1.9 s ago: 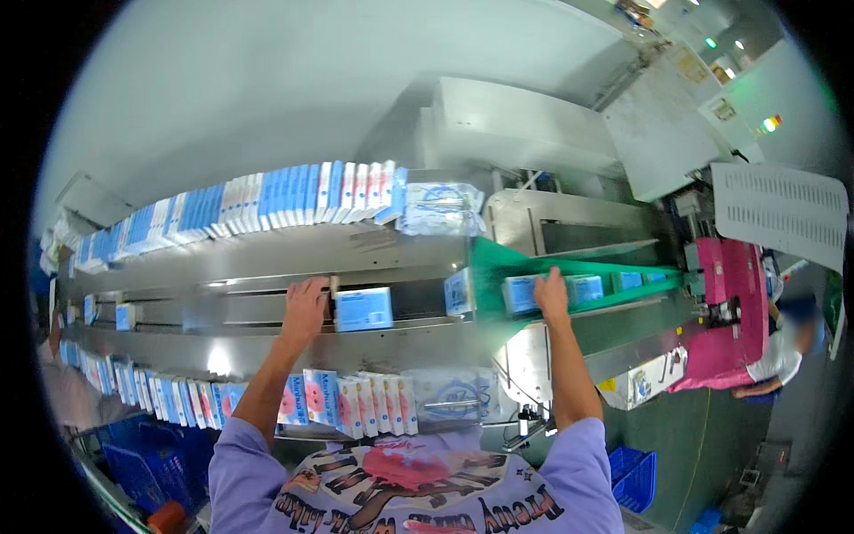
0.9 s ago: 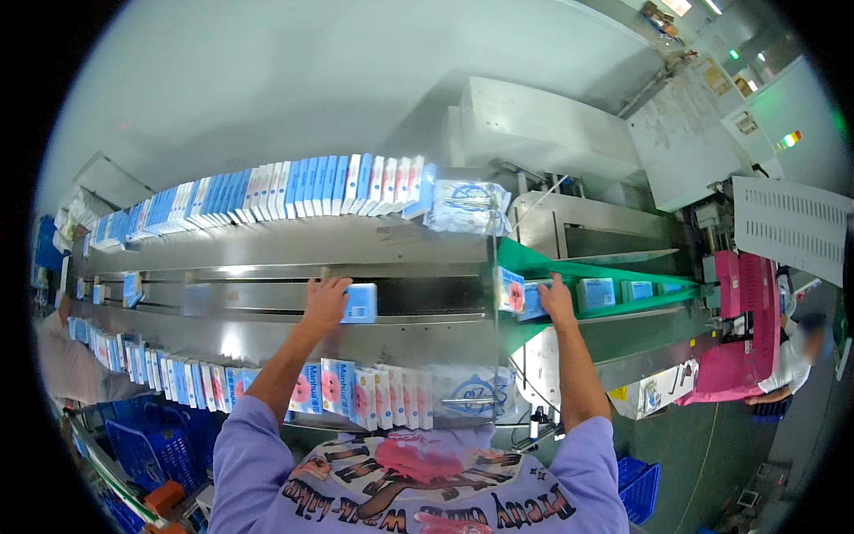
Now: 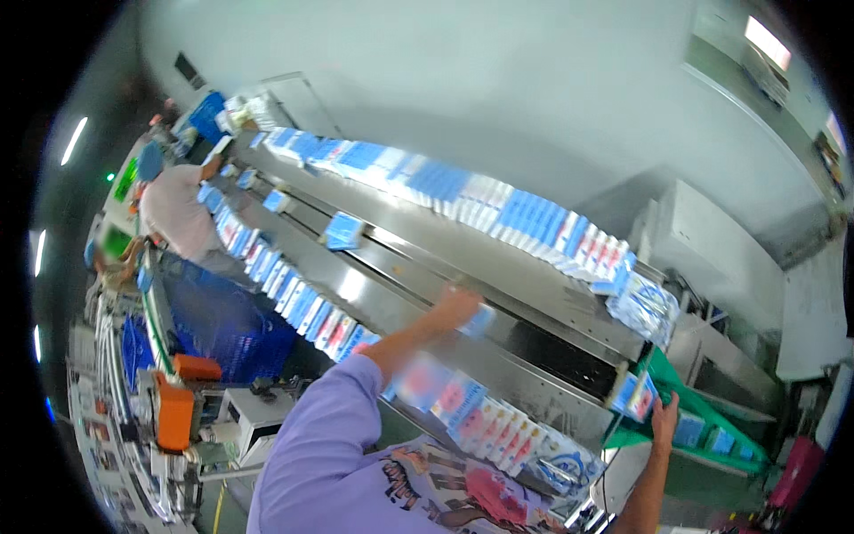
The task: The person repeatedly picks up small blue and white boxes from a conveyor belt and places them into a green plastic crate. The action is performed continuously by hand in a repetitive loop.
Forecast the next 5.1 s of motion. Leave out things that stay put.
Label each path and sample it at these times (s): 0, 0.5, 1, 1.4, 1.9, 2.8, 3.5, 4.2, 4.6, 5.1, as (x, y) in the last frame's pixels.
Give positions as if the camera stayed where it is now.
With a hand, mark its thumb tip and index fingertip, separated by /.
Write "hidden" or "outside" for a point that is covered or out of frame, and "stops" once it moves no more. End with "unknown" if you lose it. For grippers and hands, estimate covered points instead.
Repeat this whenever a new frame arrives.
blue and white box: (627, 395) (661, 413) (685, 422) (685, 422) (685, 422) hidden hidden hidden hidden hidden
blue and white box: (474, 318) (539, 356) (539, 356) (647, 408) (675, 415) (721, 432) (721, 432) hidden hidden hidden
blue and white box: (343, 232) (343, 232) (479, 315) (518, 342) (561, 363) (666, 410) (703, 430) (703, 430) hidden hidden
blue and white box: (276, 200) (276, 200) (276, 200) (276, 200) (276, 200) (541, 350) (611, 388) (661, 416) (704, 433) (704, 433)
blue and white box: hidden hidden hidden hidden (321, 225) (321, 225) (456, 310) (553, 362) (553, 362) (653, 415)
blue and white box: hidden hidden hidden hidden hidden (401, 260) (401, 260) (401, 260) (469, 307) (534, 348)
left hand: (470, 309)/(476, 303) (413, 269)/(412, 254) (453, 295)/(455, 291) (487, 316)/(488, 309) (442, 281)/(448, 265) (491, 315)/(503, 303) (440, 303)/(445, 288) (439, 282)/(440, 267) (455, 297)/(460, 286) (508, 329)/(516, 319)
right hand: (659, 400)/(673, 391) (681, 409)/(698, 400) (659, 392)/(670, 384) (649, 399)/(667, 394) (676, 408)/(683, 402) (664, 403)/(684, 398) (656, 394)/(668, 385) (677, 407)/(684, 399) (660, 397)/(670, 387) (661, 405)/(673, 401)

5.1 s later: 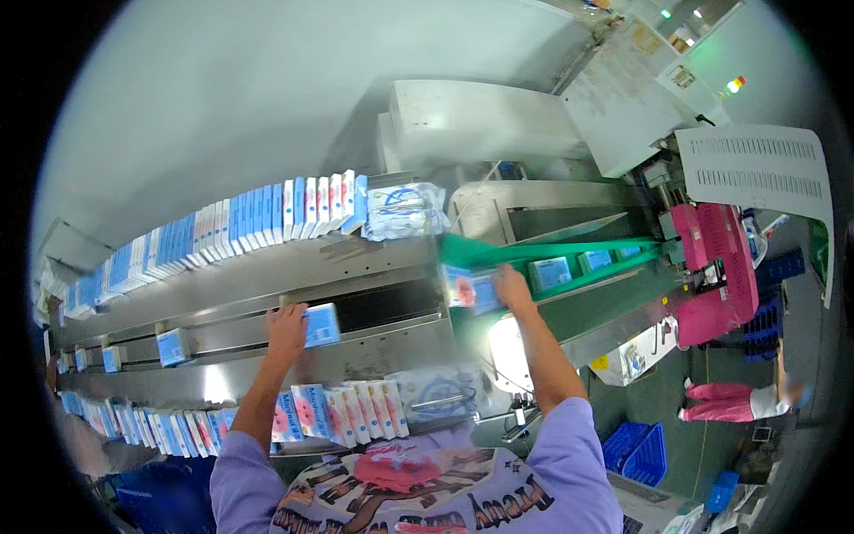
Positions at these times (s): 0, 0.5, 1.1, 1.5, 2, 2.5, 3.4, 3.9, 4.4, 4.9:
blue and white box: (487, 291) (501, 287) (545, 274) (545, 274) hidden hidden hidden hidden hidden hidden
blue and white box: (318, 324) (397, 304) (481, 282) (480, 284) (528, 267) (528, 267) hidden hidden hidden hidden
blue and white box: (172, 347) (215, 343) (299, 331) (363, 315) (363, 315) (482, 286) (527, 275) (527, 275) hidden hidden
blue and white box: hidden (168, 352) (168, 352) (168, 352) (249, 339) (320, 322) (468, 291) (484, 289) (520, 278) (520, 278)
blue and white box: hidden hidden hidden (110, 359) (110, 359) (110, 359) (286, 331) (361, 315) (361, 315) (482, 286)
blue and white box: hidden hidden hidden hidden hidden hidden (155, 347) (155, 347) (254, 344) (321, 324)
left hand: (304, 320)/(304, 307) (211, 332)/(209, 316) (289, 326)/(291, 312) (236, 325)/(232, 310) (260, 330)/(261, 318) (298, 319)/(299, 303) (279, 328)/(281, 315) (242, 323)/(241, 308) (254, 335)/(255, 326) (295, 321)/(296, 304)
right hand: (492, 277)/(502, 265) (475, 276)/(477, 268) (481, 278)/(495, 259) (491, 271)/(494, 259) (471, 271)/(478, 256) (493, 271)/(507, 256) (482, 274)/(491, 258) (503, 261)/(508, 251) (474, 273)/(479, 258) (501, 270)/(515, 257)

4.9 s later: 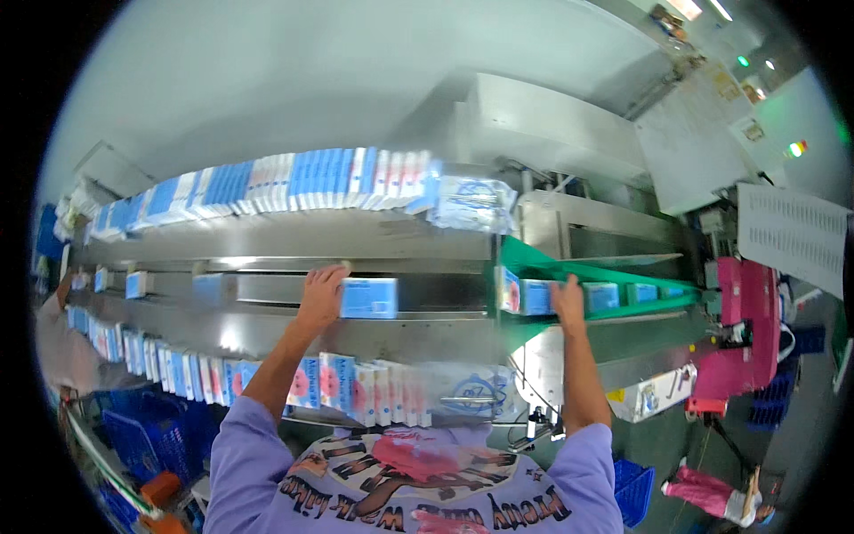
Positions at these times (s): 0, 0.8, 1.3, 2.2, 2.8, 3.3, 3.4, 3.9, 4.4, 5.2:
blue and white box: (538, 296) (592, 296) (592, 296) hidden hidden hidden hidden hidden hidden hidden
blue and white box: (368, 298) (502, 292) (548, 296) (602, 299) (602, 299) hidden hidden hidden hidden hidden
blue and white box: (209, 287) (312, 297) (389, 298) (539, 294) (564, 302) (595, 296) (595, 296) (595, 296) hidden hidden
blue and white box: hidden (176, 286) (176, 286) (338, 299) (448, 297) (531, 294) (536, 295) (533, 298) (591, 304) (591, 304)
blue and white box: hidden hidden hidden (191, 282) (257, 287) (326, 297) (339, 298) (422, 298) (422, 298) (559, 298)
blue and white box: hidden hidden hidden hidden (183, 295) (183, 295) (183, 295) (183, 295) (306, 297) (446, 297)
blue and white box: hidden hidden hidden hidden hidden hidden hidden (137, 298) (137, 298) (240, 297)
left hand: (340, 288)/(345, 271) (308, 288)/(309, 279) (322, 283)/(326, 265) (327, 290)/(329, 280) (264, 277)/(262, 266) (322, 289)/(323, 279) (331, 290)/(334, 278) (259, 285)/(258, 270) (306, 286)/(308, 276) (262, 284)/(260, 271)
right hand: (554, 285)/(570, 275) (535, 281)/(547, 270) (566, 282)/(579, 270) (540, 286)/(559, 271) (546, 287)/(549, 276) (536, 287)/(552, 270) (540, 290)/(557, 273) (547, 280)/(549, 269) (538, 284)/(554, 269) (549, 288)/(553, 278)

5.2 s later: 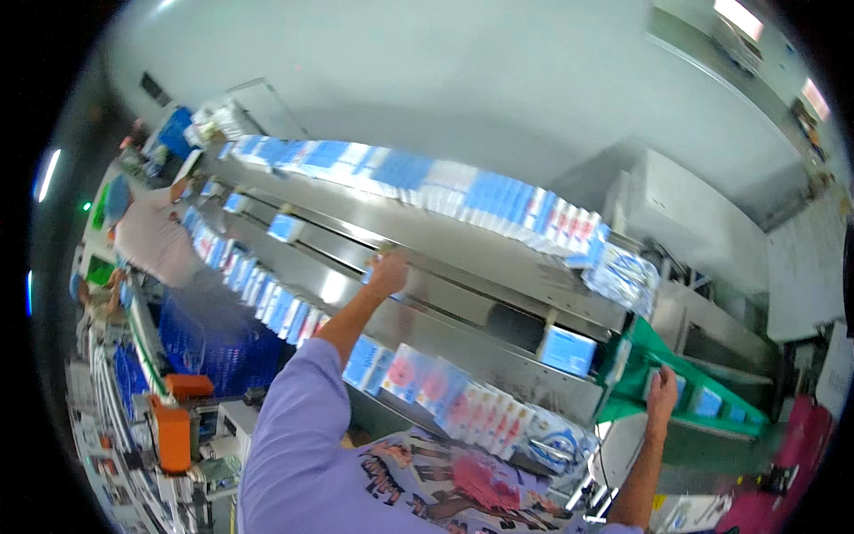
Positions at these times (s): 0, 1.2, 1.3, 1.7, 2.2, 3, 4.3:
blue and white box: (664, 387) (708, 396) hidden hidden hidden hidden hidden
blue and white box: (567, 351) (673, 385) (682, 393) (682, 393) (682, 393) hidden hidden
blue and white box: (384, 275) (573, 353) (573, 353) (641, 378) (657, 385) (685, 390) hidden
blue and white box: (284, 227) (377, 272) (411, 288) (466, 315) (530, 340) (625, 372) (689, 398)
blue and white box: hidden (279, 231) (279, 231) (279, 231) (279, 231) (470, 311) (640, 383)
blue and white box: hidden hidden hidden hidden (290, 223) hidden (505, 323)
left hand: (404, 271)/(406, 260) (406, 273)/(409, 264) (410, 279)/(414, 273) (462, 307)/(467, 299) (442, 291)/(450, 279) (452, 296)/(459, 281) (489, 311)/(493, 302)
right hand: (658, 375)/(664, 367) (655, 367)/(660, 360) (650, 365)/(658, 354) (649, 372)/(667, 362) (666, 371)/(679, 365) (633, 364)/(651, 356) (646, 372)/(664, 365)

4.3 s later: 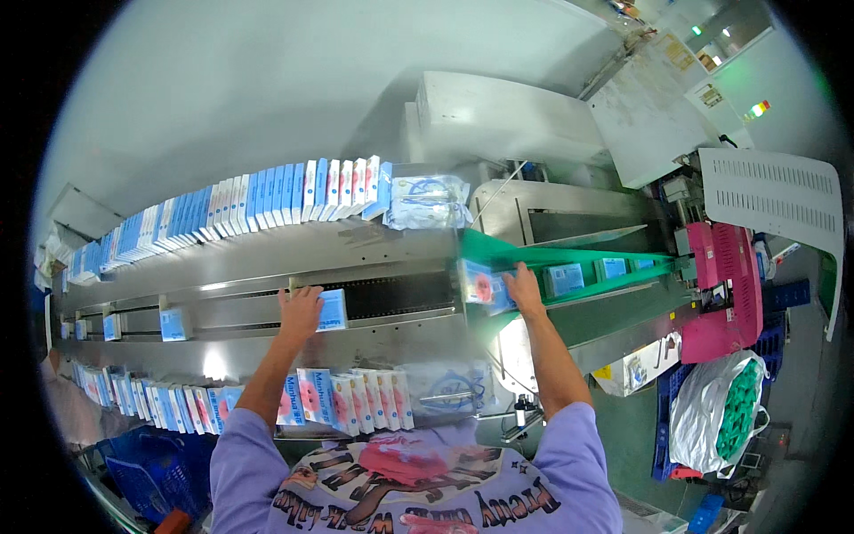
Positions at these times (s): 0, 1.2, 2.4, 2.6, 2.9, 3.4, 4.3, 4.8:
blue and white box: (502, 291) (561, 279) hidden hidden hidden hidden hidden hidden
blue and white box: (327, 310) (502, 282) (568, 275) (568, 275) hidden hidden hidden hidden
blue and white box: (172, 324) (325, 313) (506, 283) (493, 288) (500, 307) (553, 295) (553, 295) hidden
blue and white box: hidden (173, 324) (325, 311) (330, 320) (330, 320) (497, 285) (563, 283) (563, 283)
blue and white box: hidden hidden (175, 325) (175, 325) (197, 333) (295, 313) (454, 292) (508, 286)
blue and white box: hidden hidden hidden hidden (125, 335) (125, 335) (258, 312) (321, 311)
left hand: (320, 302)/(319, 292) (305, 304)/(306, 290) (310, 306)/(312, 293) (304, 304)/(307, 288) (244, 312)/(243, 302) (296, 304)/(298, 292) (266, 302)/(267, 292) (310, 305)/(311, 291)
right hand: (505, 277)/(521, 262) (496, 279)/(516, 262) (509, 276)/(528, 260) (521, 265)/(531, 251) (506, 275)/(509, 261) stops

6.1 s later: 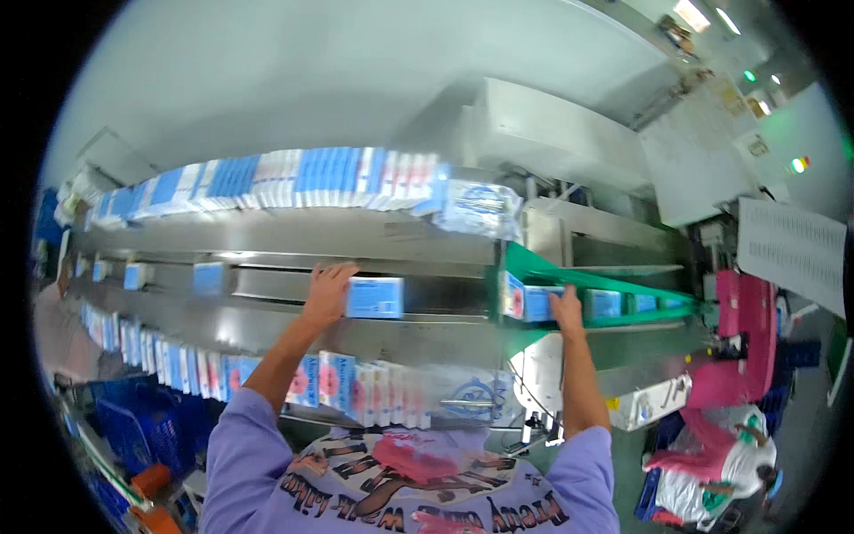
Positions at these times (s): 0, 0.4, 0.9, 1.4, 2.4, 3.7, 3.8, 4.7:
blue and white box: (542, 303) (558, 313) (591, 312) (591, 312) hidden hidden hidden hidden
blue and white box: (375, 298) (455, 299) (534, 301) (548, 304) (605, 305) hidden hidden hidden
blue and white box: (208, 278) (263, 286) (335, 295) (423, 296) (543, 303) (609, 304) (609, 304) hidden
blue and white box: hidden (187, 294) (187, 294) (187, 294) (380, 300) (544, 304) (542, 307) (594, 303)
blue and white box: hidden hidden hidden (411, 302) (411, 302) (411, 302) (411, 302) (538, 301)
blue and white box: hidden hidden hidden hidden (228, 289) (228, 289) (228, 289) (361, 299)
left hand: (349, 285)/(356, 271) (265, 278)/(267, 267) (327, 286)/(329, 278) (278, 280)/(275, 266) (344, 290)/(350, 277) (329, 279)/(334, 263) (300, 276)/(302, 260) (340, 284)/(346, 269)
right hand: (554, 296)/(569, 283) (542, 293)/(547, 281) (537, 293)/(554, 278) (552, 289)/(560, 275) (555, 291)/(572, 280) (555, 284)/(568, 273) (547, 285)/(555, 273) (548, 291)/(566, 281)

